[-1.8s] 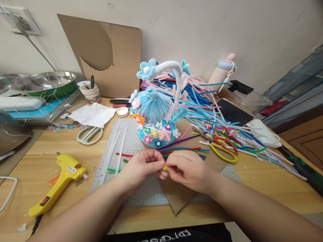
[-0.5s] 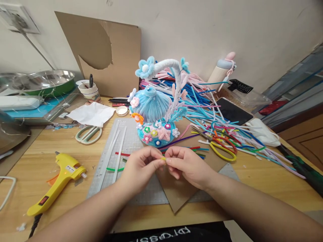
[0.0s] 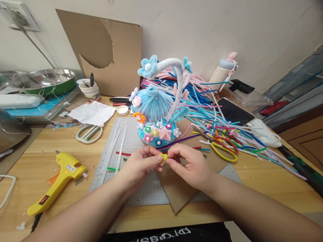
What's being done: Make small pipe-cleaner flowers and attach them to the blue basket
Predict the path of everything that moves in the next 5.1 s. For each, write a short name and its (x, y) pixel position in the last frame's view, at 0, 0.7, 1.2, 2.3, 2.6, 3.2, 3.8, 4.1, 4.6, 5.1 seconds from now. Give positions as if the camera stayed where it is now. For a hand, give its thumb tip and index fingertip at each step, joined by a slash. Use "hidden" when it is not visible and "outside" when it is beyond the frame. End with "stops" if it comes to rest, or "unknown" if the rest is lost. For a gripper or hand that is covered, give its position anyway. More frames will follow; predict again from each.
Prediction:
small yellow pipe-cleaner flower: (164, 157) (163, 166) (163, 160) (165, 163) (164, 157) (165, 161) (162, 156) (163, 159) (163, 158) (164, 164)
left hand: (165, 157)/(160, 158) (168, 160)/(163, 163) (167, 158)/(162, 159) (168, 161)/(164, 162) (165, 157)/(161, 159) (168, 160)/(166, 162) (169, 160)/(164, 160) (171, 162)/(165, 161) (169, 159)/(163, 160) (167, 162)/(163, 162)
right hand: (168, 160)/(168, 161) (167, 164)/(168, 168) (164, 159)/(167, 160) (166, 161)/(169, 166) (164, 159)/(167, 161) (164, 155)/(169, 159) (165, 158)/(167, 161) (166, 162)/(168, 167) (164, 157)/(167, 159) (168, 161)/(166, 166)

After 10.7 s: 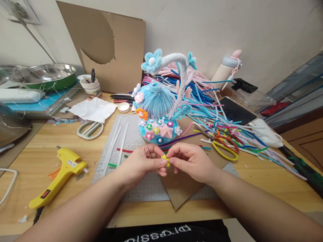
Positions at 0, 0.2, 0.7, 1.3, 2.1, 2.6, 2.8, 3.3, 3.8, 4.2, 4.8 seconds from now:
small yellow pipe-cleaner flower: (166, 160) (167, 161) (167, 161) (167, 159) (166, 162) (164, 158) (164, 159) (165, 153) (167, 159) (165, 155) (166, 156)
left hand: (170, 162)/(164, 159) (170, 163)/(164, 160) (171, 163)/(164, 158) (174, 163)/(164, 159) (170, 160)/(166, 161) (168, 157)/(162, 159) stops

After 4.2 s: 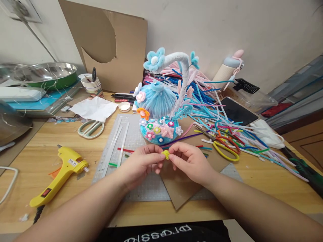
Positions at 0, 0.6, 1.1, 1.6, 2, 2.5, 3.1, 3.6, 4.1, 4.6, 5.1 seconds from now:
right hand: (168, 157)/(169, 158) (171, 158)/(169, 158) (172, 158)/(170, 162) (171, 160)/(170, 162) (170, 157)/(170, 155) (170, 158)/(168, 161) (170, 160)/(172, 165) (167, 159)/(172, 164) (167, 158)/(169, 159) stops

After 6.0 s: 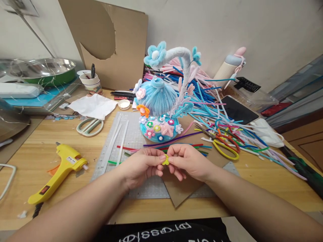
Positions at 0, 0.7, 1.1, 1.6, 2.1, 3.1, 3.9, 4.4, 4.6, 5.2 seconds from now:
small yellow pipe-cleaner flower: (166, 160) (165, 157) (166, 157) (167, 160) (168, 160) (168, 153) (167, 150) (169, 155) (167, 150) (166, 150)
left hand: (171, 159)/(167, 161) (169, 156)/(168, 157) (169, 156)/(165, 158) (171, 158)/(165, 159) (171, 156)/(166, 158) (168, 154)/(166, 152) (169, 152)/(164, 153) (171, 158)/(166, 159) (170, 152)/(164, 155) (166, 154)/(163, 154)
right hand: (166, 161)/(170, 162) (168, 159)/(166, 158) (168, 159)/(168, 159) (171, 161)/(169, 161) (169, 160)/(170, 160) (168, 150)/(170, 152) (165, 152)/(167, 154) (166, 155)/(170, 156) (167, 150)/(167, 153) (166, 153)/(167, 162)

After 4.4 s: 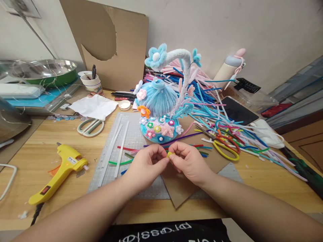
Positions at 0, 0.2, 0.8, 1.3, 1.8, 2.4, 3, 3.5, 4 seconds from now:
small yellow pipe-cleaner flower: (170, 155) (167, 150) (167, 151) (165, 156) (168, 154) (166, 156) (166, 156) (166, 149) (166, 151)
left hand: (171, 158)/(167, 159) (170, 153)/(164, 155) (167, 155)/(164, 155) (163, 160)/(162, 165) (169, 156)/(164, 156) (163, 159)/(165, 159) (162, 160)/(164, 163) (168, 152)/(163, 154) (168, 155)/(164, 155)
right hand: (166, 156)/(170, 156) (168, 151)/(167, 154) (167, 154)/(167, 162) (168, 158)/(173, 167) (167, 153)/(170, 160) (167, 159)/(171, 165) (167, 159)/(172, 166) (164, 153)/(168, 156) (166, 154)/(168, 160)

